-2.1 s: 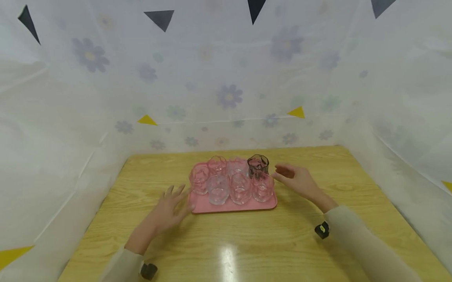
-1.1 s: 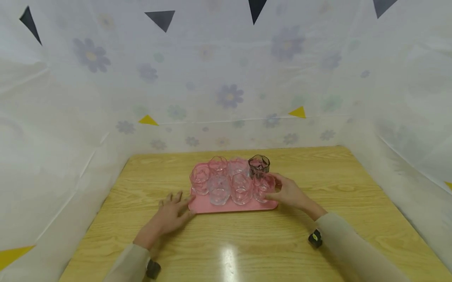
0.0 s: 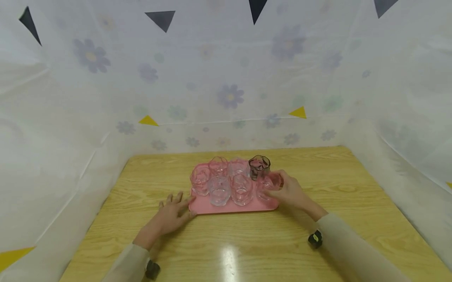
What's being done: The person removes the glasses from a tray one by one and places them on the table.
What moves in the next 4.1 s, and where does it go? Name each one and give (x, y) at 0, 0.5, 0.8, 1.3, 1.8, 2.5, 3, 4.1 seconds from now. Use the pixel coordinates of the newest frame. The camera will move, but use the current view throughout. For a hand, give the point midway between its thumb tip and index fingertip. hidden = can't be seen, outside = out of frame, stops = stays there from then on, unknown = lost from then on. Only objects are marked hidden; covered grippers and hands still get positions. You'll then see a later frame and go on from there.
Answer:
pink tinted glass: (268, 186) (298, 174) (314, 173) (332, 170) (342, 170) (344, 170) stops
right hand: (269, 184) (299, 171) (314, 169) (333, 166) (344, 167) (347, 166) (347, 166) (292, 155)

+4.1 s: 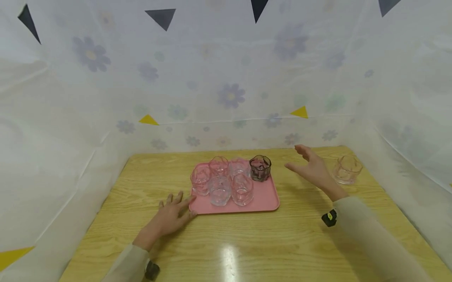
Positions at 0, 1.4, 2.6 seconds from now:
right hand: (293, 155) (263, 164) (266, 159)

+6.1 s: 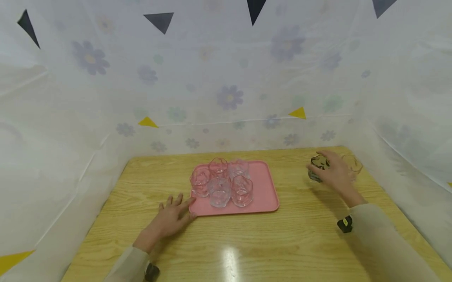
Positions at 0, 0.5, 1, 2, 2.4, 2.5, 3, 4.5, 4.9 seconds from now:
pink tinted glass: (242, 191) (242, 191) (242, 191) (242, 191) (243, 191) (243, 191) (245, 191) (295, 168) (297, 169)
right hand: (314, 159) (287, 165) (265, 177) (246, 189) (243, 188) (244, 188) (247, 188) (298, 164) (300, 165)

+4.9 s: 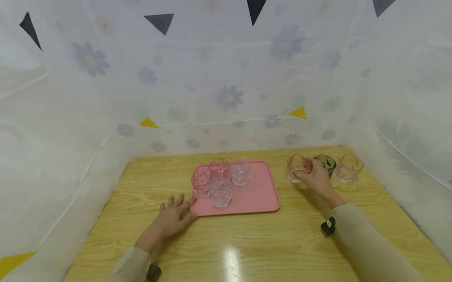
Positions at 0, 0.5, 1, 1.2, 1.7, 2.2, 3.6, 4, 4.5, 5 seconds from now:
clear glass: (240, 172) (240, 172) (240, 172) (240, 172) (240, 172) (240, 172) (240, 172) (242, 174) (263, 178) (288, 181)
right hand: (301, 165) (300, 165) (301, 163) (299, 159) (274, 159) (251, 167) (240, 171) (242, 172) (263, 176) (288, 179)

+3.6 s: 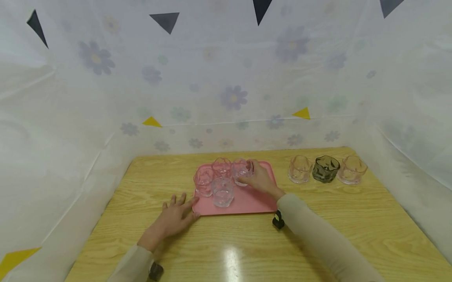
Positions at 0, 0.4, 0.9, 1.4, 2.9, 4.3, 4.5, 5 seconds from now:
clear glass: (243, 172) (245, 174) (266, 178) (291, 182) (348, 185) (365, 190) stops
right hand: (243, 171) (245, 172) (266, 176) (291, 180) (352, 183) (371, 188) (371, 187) (374, 177)

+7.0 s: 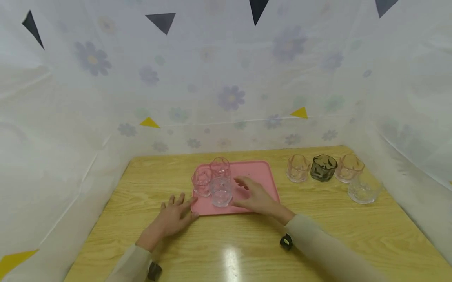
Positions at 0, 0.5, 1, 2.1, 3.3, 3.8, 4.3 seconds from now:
clear glass: (222, 192) (221, 192) (222, 192) (238, 186) (299, 184) (322, 185) (331, 189)
right hand: (234, 190) (225, 189) (222, 189) (237, 183) (299, 179) (321, 181) (332, 182)

